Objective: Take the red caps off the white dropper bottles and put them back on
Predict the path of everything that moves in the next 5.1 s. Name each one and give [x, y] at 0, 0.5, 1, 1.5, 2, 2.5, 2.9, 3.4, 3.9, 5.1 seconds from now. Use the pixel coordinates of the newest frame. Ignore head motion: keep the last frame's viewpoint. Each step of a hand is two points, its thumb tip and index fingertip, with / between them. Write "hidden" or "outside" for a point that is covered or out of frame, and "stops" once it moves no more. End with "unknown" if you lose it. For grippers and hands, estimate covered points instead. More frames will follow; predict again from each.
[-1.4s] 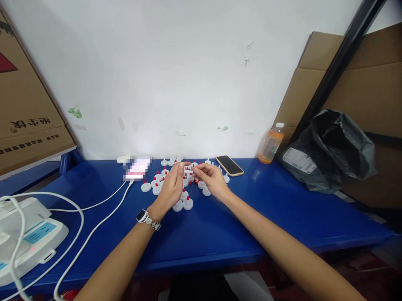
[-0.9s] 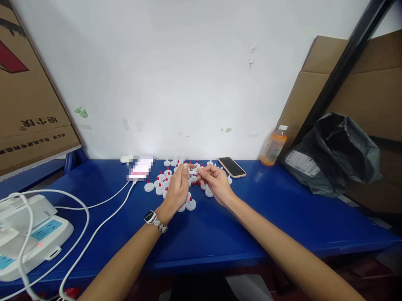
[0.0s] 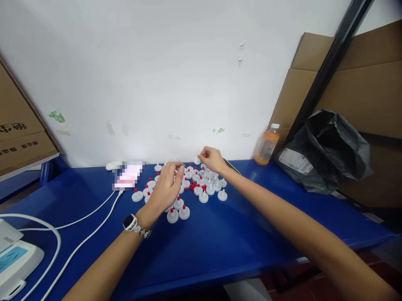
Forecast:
white nozzle lid: hidden hidden [190, 167] [172, 171] [176, 173] [178, 172] [181, 176] [184, 175] [200, 166] hidden
left hand: [183, 167]/[185, 168] [191, 170]/[192, 175] [187, 173]/[185, 165] [176, 170]/[177, 169] [180, 172]/[181, 171] [180, 171]/[181, 172] [183, 173]/[184, 179] [186, 171]/[189, 173] [190, 177]/[189, 174] [192, 171]/[193, 169]
right hand: [199, 156]/[201, 158] [197, 157]/[199, 159] [193, 160]/[195, 164] [187, 195]/[188, 191] [187, 192]/[190, 188] [189, 175]/[191, 177] [189, 175]/[193, 178] [190, 168]/[196, 174] [201, 161]/[200, 161] [196, 167]/[197, 170]

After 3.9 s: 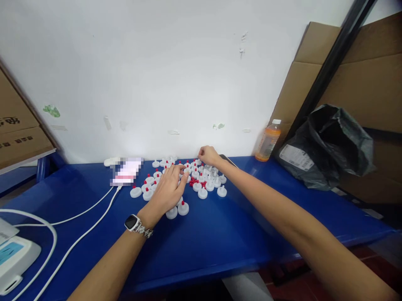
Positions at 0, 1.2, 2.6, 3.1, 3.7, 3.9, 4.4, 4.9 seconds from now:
white nozzle lid: hidden [188, 166] [181, 169] [184, 172] [182, 159] [185, 156] [184, 157] hidden
small red cap: hidden hidden [192, 169] [190, 171] [187, 155] [187, 151] hidden hidden
left hand: [188, 173]/[187, 170] [190, 167]/[192, 165] [182, 166]/[186, 172] [184, 166]/[188, 172] [170, 160]/[174, 158] [167, 164]/[170, 167] [167, 168]/[168, 175] [169, 170]/[170, 174]
right hand: [200, 157]/[199, 158] [195, 163]/[195, 166] [192, 168]/[196, 171] [191, 170]/[196, 174] [186, 155]/[193, 159] [188, 152]/[188, 153] [183, 154]/[184, 154] [177, 153]/[175, 154]

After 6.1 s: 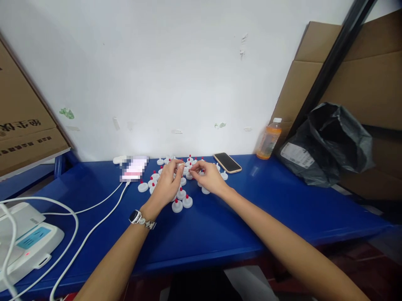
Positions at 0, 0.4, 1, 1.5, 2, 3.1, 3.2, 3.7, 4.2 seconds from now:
white nozzle lid: hidden hidden hidden hidden [174, 157] [179, 168] stops
small red cap: [190, 171] [188, 168] [187, 161] hidden hidden hidden hidden hidden hidden
small red cap: hidden hidden hidden hidden hidden [194, 174] [194, 174] [192, 162] [185, 166]
left hand: [184, 166]/[185, 164] [183, 165]/[186, 169] [182, 165]/[184, 165] [179, 176]/[179, 182] [176, 173]/[177, 178] [182, 170]/[184, 164] [182, 170]/[184, 164] [179, 169]/[181, 164] [180, 169]/[182, 170]
right hand: [190, 172]/[191, 173] [189, 169]/[190, 169] [188, 160]/[193, 163] [183, 156]/[182, 157] [176, 152]/[177, 154] [193, 177]/[195, 176] [193, 178]/[194, 176] [192, 160]/[194, 163] [186, 163]/[191, 170]

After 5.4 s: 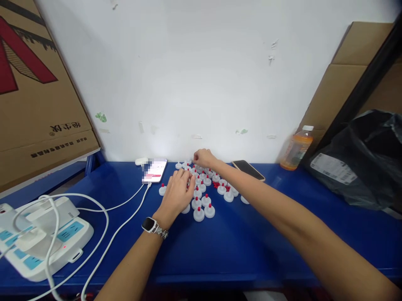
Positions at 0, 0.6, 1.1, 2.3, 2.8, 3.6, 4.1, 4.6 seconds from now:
white nozzle lid: hidden [190, 164] [204, 175] [202, 175] [202, 174] [203, 177] [200, 157] hidden
small red cap: hidden hidden hidden [212, 175] [212, 172] [207, 176] [205, 154] hidden
left hand: [193, 177]/[192, 184] [194, 175]/[194, 179] [208, 178]/[208, 172] [206, 177]/[206, 173] [204, 175]/[204, 177] [201, 172]/[202, 178] [191, 171]/[191, 175] [185, 176]/[185, 184]
right hand: [194, 161]/[195, 163] [191, 154]/[189, 157] [213, 174]/[211, 176] [212, 177]/[212, 178] [213, 172]/[216, 174] [208, 176]/[213, 179] [204, 155]/[206, 155] [192, 159]/[190, 161]

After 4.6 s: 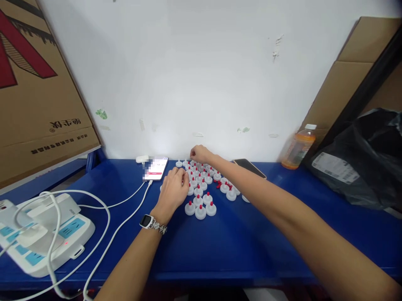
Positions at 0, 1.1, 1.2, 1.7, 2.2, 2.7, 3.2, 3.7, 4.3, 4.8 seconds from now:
white nozzle lid: [185, 163] [195, 162] [199, 167] [208, 175] [206, 174] [206, 171] [202, 173] [202, 156] hidden hidden
small red cap: hidden hidden hidden [218, 181] [216, 167] [214, 170] [208, 171] [202, 151] hidden hidden
left hand: [187, 174]/[187, 182] [195, 171]/[190, 162] [201, 173]/[197, 164] [210, 179]/[209, 172] [209, 178]/[206, 172] [208, 175]/[204, 171] [206, 172]/[207, 170] [211, 192]/[205, 193] [187, 175]/[185, 181] [183, 172]/[182, 168]
right hand: [194, 158]/[192, 159] [197, 155]/[200, 162] [204, 161]/[206, 171] [218, 185]/[219, 185] [216, 167]/[214, 167] [215, 169]/[218, 173] [211, 173]/[216, 176] [204, 152]/[202, 153] [186, 156]/[186, 156] [187, 157]/[186, 158]

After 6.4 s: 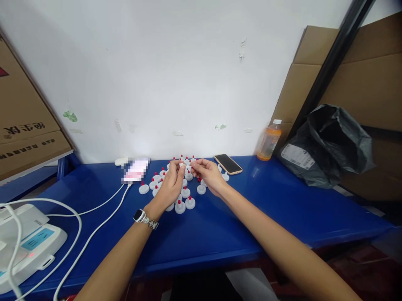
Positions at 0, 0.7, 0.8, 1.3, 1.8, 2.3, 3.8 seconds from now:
white nozzle lid: [182, 166] [185, 165] [192, 157] [199, 159] hidden hidden hidden
white nozzle lid: hidden hidden hidden hidden hidden [212, 167] [196, 170]
small red cap: [191, 165] [190, 161] [197, 153] [200, 152] hidden hidden hidden
left hand: [184, 166]/[184, 166] [187, 164]/[190, 159] [189, 167]/[187, 156] [192, 179]/[189, 181] [196, 170]/[193, 174] [206, 166]/[204, 168] [197, 171]/[200, 170]
right hand: [191, 162]/[193, 167] [191, 158]/[198, 165] [197, 152]/[203, 158] [201, 155]/[199, 155] [200, 154]/[199, 155] [213, 163]/[212, 164] [212, 192]/[212, 189]

